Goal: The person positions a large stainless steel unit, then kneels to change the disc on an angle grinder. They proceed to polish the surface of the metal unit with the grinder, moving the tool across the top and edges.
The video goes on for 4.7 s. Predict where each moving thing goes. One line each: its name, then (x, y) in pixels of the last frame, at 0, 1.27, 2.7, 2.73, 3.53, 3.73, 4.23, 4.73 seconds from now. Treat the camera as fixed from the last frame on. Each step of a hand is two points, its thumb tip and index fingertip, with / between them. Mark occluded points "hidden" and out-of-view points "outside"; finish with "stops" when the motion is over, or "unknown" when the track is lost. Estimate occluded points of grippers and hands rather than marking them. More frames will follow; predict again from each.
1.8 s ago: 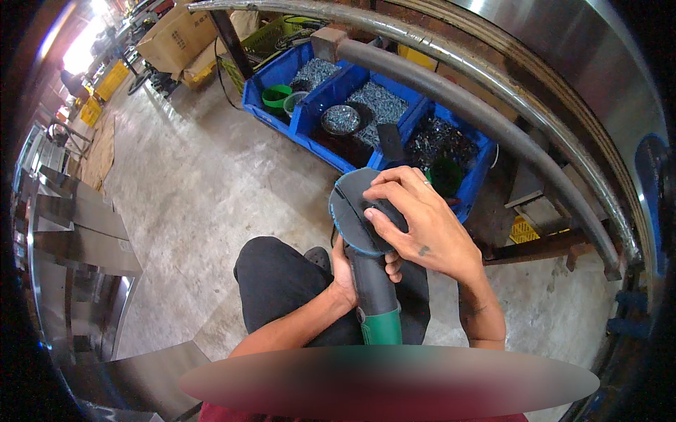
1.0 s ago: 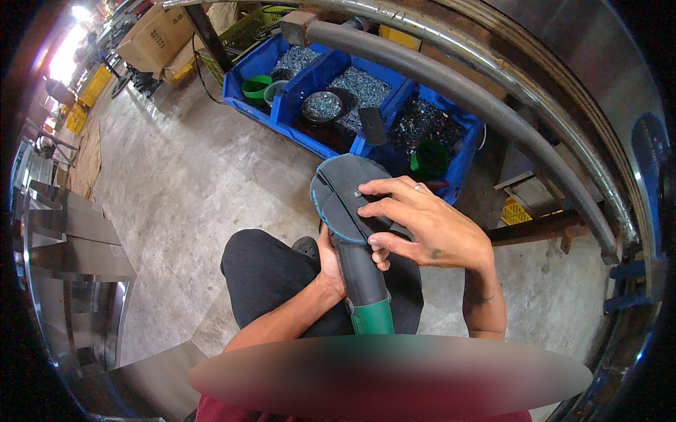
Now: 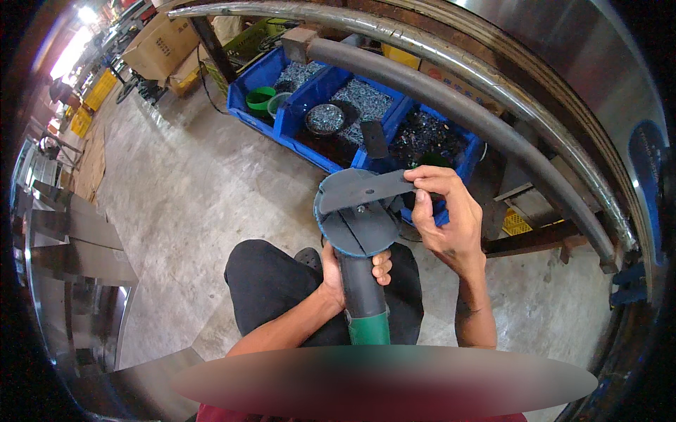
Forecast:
green and black angle grinder: (360, 279) (359, 279) (327, 285) (328, 286) (346, 277) (347, 277) (357, 280) (360, 281)
gray sandpaper strip with blue backing: (369, 191) (362, 212) (306, 215) (306, 215) (330, 209) (319, 209) (321, 209) (331, 207)
gray sandpaper strip with blue backing: (374, 138) (374, 138) (374, 138) (374, 138) (369, 169) (347, 194) (345, 219) (362, 210)
left hand: (332, 229)/(379, 240) (332, 231)/(378, 240) (325, 237)/(343, 242) (325, 238)/(343, 243) (309, 231)/(362, 230) (306, 228)/(359, 215) (329, 228)/(369, 221) (322, 227)/(373, 241)
right hand: (421, 191)/(420, 182) (392, 234)/(384, 213) (404, 177)/(408, 173) (401, 173)/(406, 169) (384, 206)/(384, 182) (356, 234)/(356, 207) (367, 244)/(366, 222) (371, 231)/(375, 205)

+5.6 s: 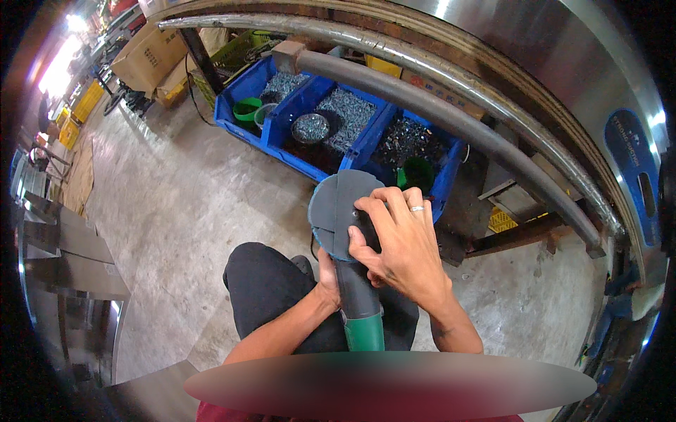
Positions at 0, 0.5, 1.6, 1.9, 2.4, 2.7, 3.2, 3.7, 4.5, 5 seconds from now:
green and black angle grinder: (355, 282) (354, 284) (339, 281) (334, 283) (350, 278) (354, 280) (351, 275) (353, 277) stops
gray sandpaper strip with blue backing: (354, 213) (353, 216) (326, 209) (317, 208) (342, 209) (349, 212) (348, 210) (345, 210) (351, 214) (358, 213)
round metal lock nut: hidden hidden (442, 245) (442, 234) (442, 216) (442, 206) (376, 193) (352, 208) (357, 211) (358, 211)
left hand: (322, 233)/(369, 248) (321, 234)/(369, 251) (309, 235)/(351, 242) (297, 233)/(342, 238) (313, 232)/(361, 240) (323, 231)/(367, 242) (321, 229)/(366, 238) (322, 229)/(366, 236) (328, 229)/(372, 243) (331, 228)/(374, 242)
right hand: (358, 235)/(364, 207) (358, 239)/(364, 213) (449, 188)/(452, 181) (441, 234)/(446, 229) (443, 243)/(446, 237) (441, 211)/(441, 201) (384, 198)/(382, 182) (364, 232)/(358, 208) (370, 220)/(365, 203) (372, 207)/(383, 197)

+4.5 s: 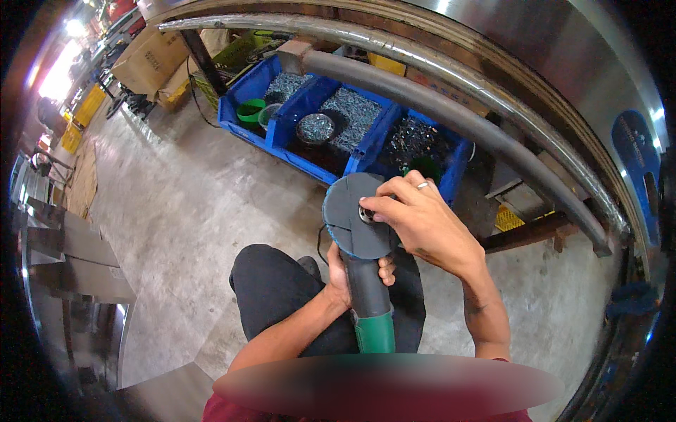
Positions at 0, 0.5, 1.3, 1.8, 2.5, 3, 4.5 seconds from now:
green and black angle grinder: (365, 281) (366, 281) (369, 274) (378, 267) (377, 272) (380, 274) (374, 276)
gray sandpaper strip with blue backing: (360, 215) (367, 214) (369, 212) (407, 213) hidden hidden hidden
left hand: (336, 231)/(381, 244) (339, 230)/(383, 243) (338, 222)/(385, 234) (347, 218)/(390, 226) (349, 219)/(394, 229) (362, 228)/(394, 225) (362, 226)/(391, 217)
right hand: (380, 222)/(375, 206) (382, 209)/(393, 199) (387, 221)/(378, 204) (412, 222)/(407, 201) (416, 222)/(410, 204) (423, 239)/(417, 219) (412, 225)/(410, 218)

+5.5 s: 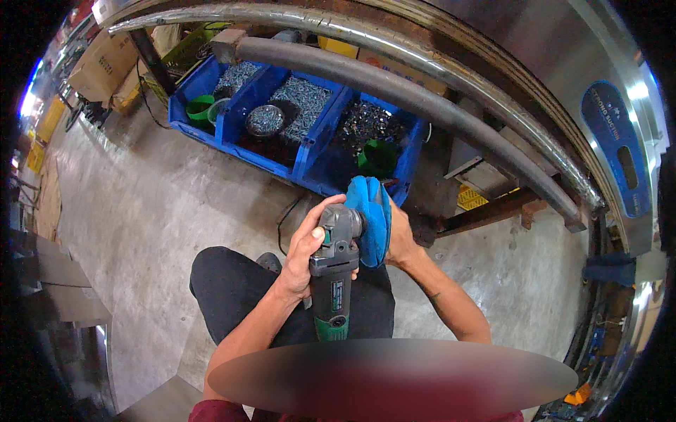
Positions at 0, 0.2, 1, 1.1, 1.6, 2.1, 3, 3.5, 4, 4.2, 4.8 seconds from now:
green and black angle grinder: (334, 270) (334, 269) (326, 273) (324, 272) (318, 266) (313, 263) (317, 268) (317, 272) (323, 277) (318, 274) (341, 264)
gray sandpaper strip with blue backing: hidden hidden hidden hidden hidden (345, 209) (351, 219) (357, 227) (362, 233) (359, 228) hidden
round metal lock nut: hidden hidden hidden hidden hidden (350, 208) (356, 221) (361, 227) (366, 233) (362, 228) hidden
left hand: (323, 229)/(341, 198) (328, 233)/(341, 200) (303, 226)/(342, 201) (299, 226)/(339, 199) (290, 213)/(326, 186) (289, 212)/(328, 194) (298, 217)/(336, 202) (300, 218)/(342, 206) (307, 221)/(351, 220) (302, 220)/(346, 205) (319, 207)/(349, 189)
right hand: (355, 226)/(359, 202) (357, 237)/(356, 211) (371, 198)/(356, 185) (367, 196)/(360, 186) (361, 198)/(344, 195) (349, 170)/(325, 182) (361, 163)/(339, 194) (350, 149)/(350, 193) (362, 167)/(354, 200) (375, 154)/(353, 188) (377, 148)/(377, 174)

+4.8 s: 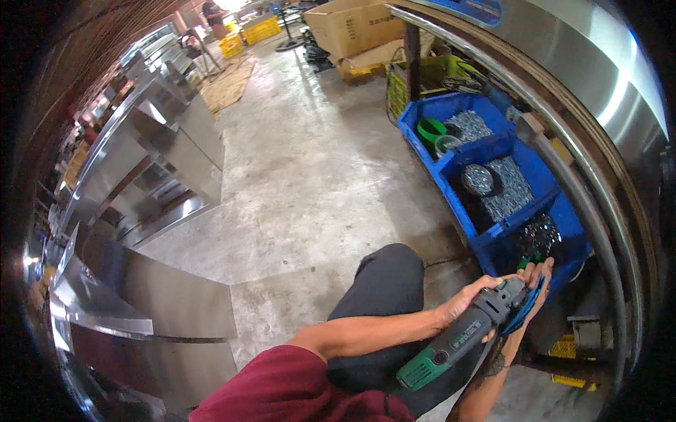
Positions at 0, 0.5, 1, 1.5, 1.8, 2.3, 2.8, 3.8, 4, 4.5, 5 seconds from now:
green and black angle grinder: (473, 325) (478, 291) (454, 269) (474, 140) hidden hidden hidden hidden hidden hidden hidden
left hand: (496, 275)/(517, 277) (474, 238)/(504, 269) (446, 214)/(486, 226) (390, 46)/(452, 80) unknown
right hand: (549, 260)/(536, 279) (541, 252)/(521, 248) (508, 251)/(519, 237) (407, 358)/(556, 236) unknown

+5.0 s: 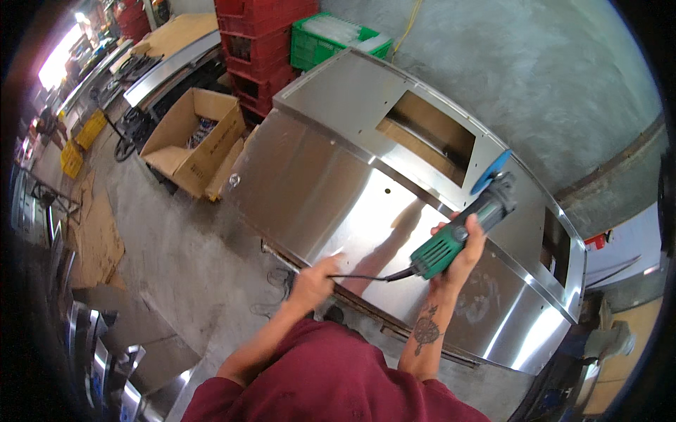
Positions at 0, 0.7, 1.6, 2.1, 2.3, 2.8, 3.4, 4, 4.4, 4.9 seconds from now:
green and black angle grinder: (471, 222) (540, 208) (412, 68) (406, 65) (405, 64) (406, 65) (392, 58) (379, 53) (385, 55) (413, 70)
left hand: (329, 276)/(338, 258) (182, 312)/(182, 311) (267, 182)/(264, 194) stops
right hand: (478, 218)/(467, 214) (549, 195)/(536, 193) (404, 62)/(411, 73) (396, 59)/(404, 71) (395, 59)/(402, 71) (395, 60)/(403, 71) (383, 54)/(391, 65) (367, 48)/(375, 59) (373, 51)/(380, 62) (401, 64)/(408, 74)

